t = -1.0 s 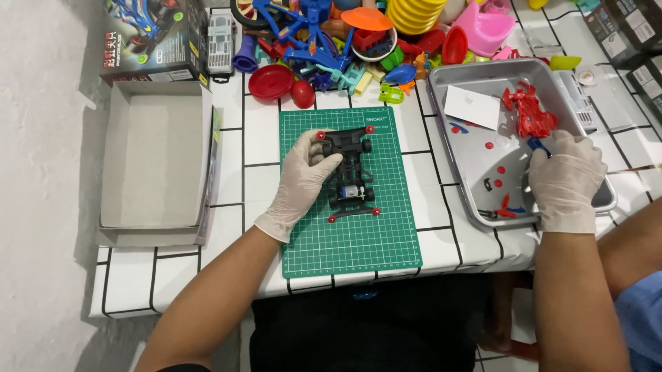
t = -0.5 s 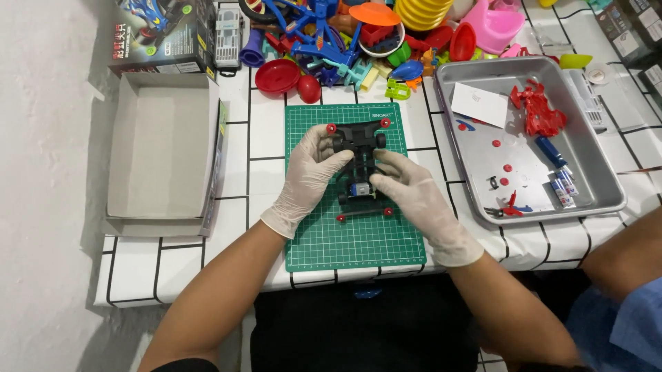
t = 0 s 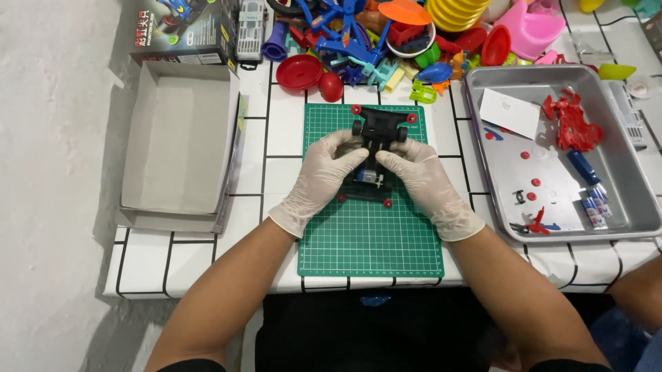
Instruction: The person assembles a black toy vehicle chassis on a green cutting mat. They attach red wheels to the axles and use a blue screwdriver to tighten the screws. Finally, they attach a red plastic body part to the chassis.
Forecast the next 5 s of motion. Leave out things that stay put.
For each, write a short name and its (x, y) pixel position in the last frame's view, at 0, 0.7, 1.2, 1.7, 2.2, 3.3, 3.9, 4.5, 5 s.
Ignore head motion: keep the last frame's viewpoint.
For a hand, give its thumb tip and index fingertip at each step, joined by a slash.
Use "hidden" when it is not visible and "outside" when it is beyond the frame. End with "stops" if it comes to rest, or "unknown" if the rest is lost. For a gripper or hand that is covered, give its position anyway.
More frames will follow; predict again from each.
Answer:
black toy car chassis: (373, 153) (360, 142) (341, 134) (341, 133) (344, 142) (349, 149) (342, 144) (336, 147) (336, 147)
red plastic car body shell: (572, 121) (572, 121) (564, 114) (565, 113) (524, 78) (370, 114) (400, 97) stops
left hand: (377, 151)/(371, 134) (362, 137)/(357, 123) (333, 127)/(339, 112) (333, 125)/(347, 107) (337, 128)/(356, 120) (362, 136)/(364, 130) (352, 121)/(357, 121) (337, 121)/(346, 124) (338, 123)/(344, 126)
right hand: (365, 155)/(368, 144) (382, 153)/(389, 128) (539, 137)/(565, 133) (569, 141)/(570, 140) (558, 84)/(564, 73) (370, 156)/(374, 112) (390, 138)/(410, 98) (438, 114)/(402, 101) (445, 111)/(402, 104)

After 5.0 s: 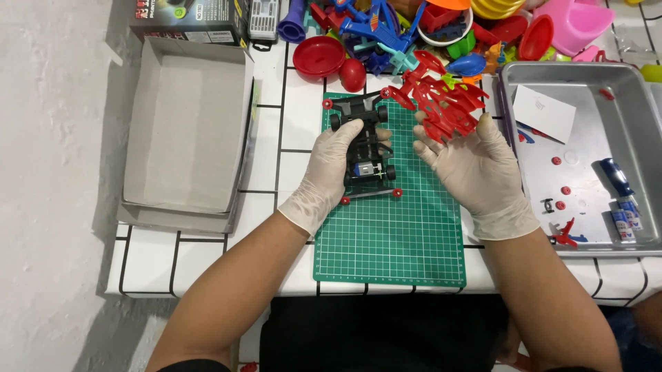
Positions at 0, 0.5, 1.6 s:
black toy car chassis: (363, 146) (363, 145) (368, 133)
red plastic car body shell: (442, 99) (445, 97) (412, 120)
right hand: (493, 114)/(439, 102) (501, 114)/(444, 102) (394, 171)/(429, 116)

